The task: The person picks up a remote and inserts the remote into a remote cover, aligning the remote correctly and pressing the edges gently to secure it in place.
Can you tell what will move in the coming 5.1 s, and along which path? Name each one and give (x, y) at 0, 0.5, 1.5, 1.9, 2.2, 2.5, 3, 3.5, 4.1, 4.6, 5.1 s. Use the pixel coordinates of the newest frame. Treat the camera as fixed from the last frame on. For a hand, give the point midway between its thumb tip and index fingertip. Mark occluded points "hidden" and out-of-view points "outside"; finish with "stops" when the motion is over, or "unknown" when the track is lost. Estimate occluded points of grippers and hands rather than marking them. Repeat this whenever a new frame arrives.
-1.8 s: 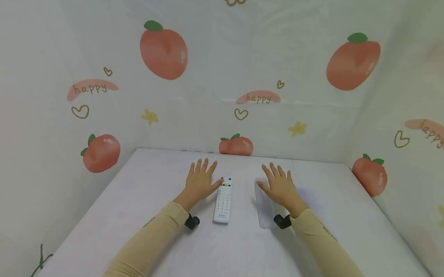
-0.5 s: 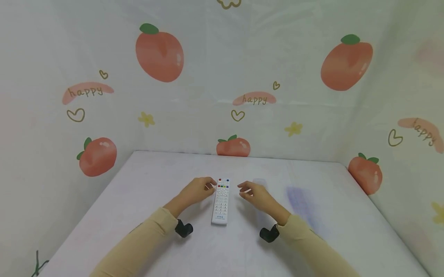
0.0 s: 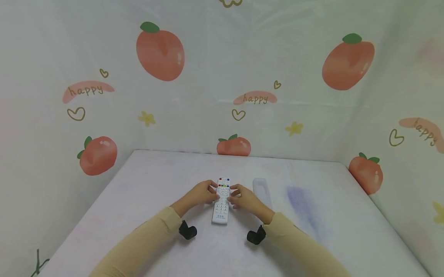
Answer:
white remote control: (222, 200) (222, 200) (232, 180) (233, 184) (232, 188) (233, 188) (234, 188) (232, 187) (242, 174) (252, 170) (256, 172)
left hand: (216, 194) (218, 194) (227, 186) (227, 179) (227, 181) (227, 181) (228, 182) (226, 180) (234, 168) (245, 165) (250, 166)
right hand: (226, 195) (225, 196) (233, 183) (236, 178) (234, 181) (236, 182) (238, 183) (265, 178) (266, 191) stops

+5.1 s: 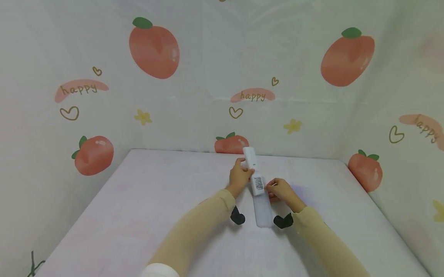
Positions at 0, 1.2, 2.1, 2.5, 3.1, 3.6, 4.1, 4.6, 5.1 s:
translucent remote cover: (263, 202) (263, 209) (251, 205) (246, 205) (247, 206) (246, 205) (246, 204) (242, 204) (245, 205)
left hand: (248, 165) (248, 170) (241, 176) (239, 178) (241, 183) (241, 185) (241, 185) (240, 182) (239, 182)
right hand: (266, 190) (261, 189) (255, 174) (253, 174) (252, 173) (252, 174) (252, 173) (253, 175) (254, 175)

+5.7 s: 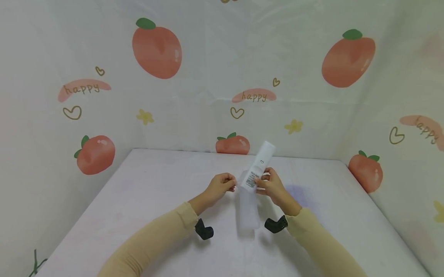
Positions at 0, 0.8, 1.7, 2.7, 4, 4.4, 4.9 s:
white remote control: (258, 166) (252, 170) (241, 170) (241, 172) (250, 169) (248, 170) (250, 176)
translucent remote cover: (248, 202) (245, 207) (242, 210) (247, 208) (246, 204) (244, 204) (240, 208)
right hand: (255, 177) (250, 180) (249, 188) (249, 182) (250, 175) (247, 176) (245, 181)

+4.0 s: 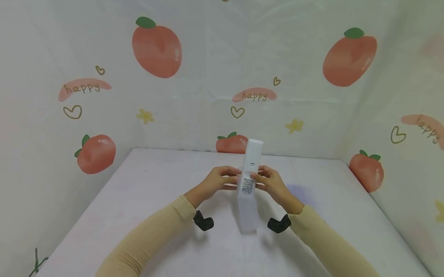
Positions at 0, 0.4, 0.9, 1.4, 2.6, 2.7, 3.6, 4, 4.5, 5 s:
white remote control: (250, 168) (249, 170) (250, 175) (248, 178) (241, 171) (241, 171) (242, 172) (238, 173) (245, 174) (245, 177)
translucent remote cover: (246, 203) (245, 204) (240, 208) (239, 208) (239, 201) (238, 203) (239, 202) (238, 201) (240, 201) (241, 204)
right hand: (250, 174) (247, 175) (246, 181) (243, 183) (247, 185) (246, 188) (250, 175) (244, 176) stops

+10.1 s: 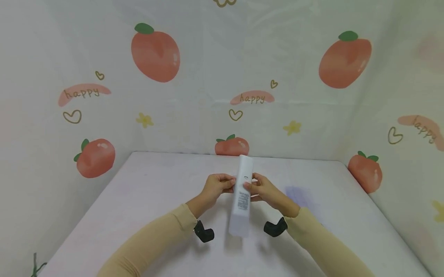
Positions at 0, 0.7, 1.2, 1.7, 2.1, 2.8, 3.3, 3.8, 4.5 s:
left hand: (234, 182) (236, 183) (234, 180) (239, 185) (241, 185) (240, 186) (240, 186) (240, 190) (235, 188)
right hand: (241, 183) (243, 185) (243, 184) (246, 191) (246, 192) (247, 181) (246, 179) (240, 186) (240, 183)

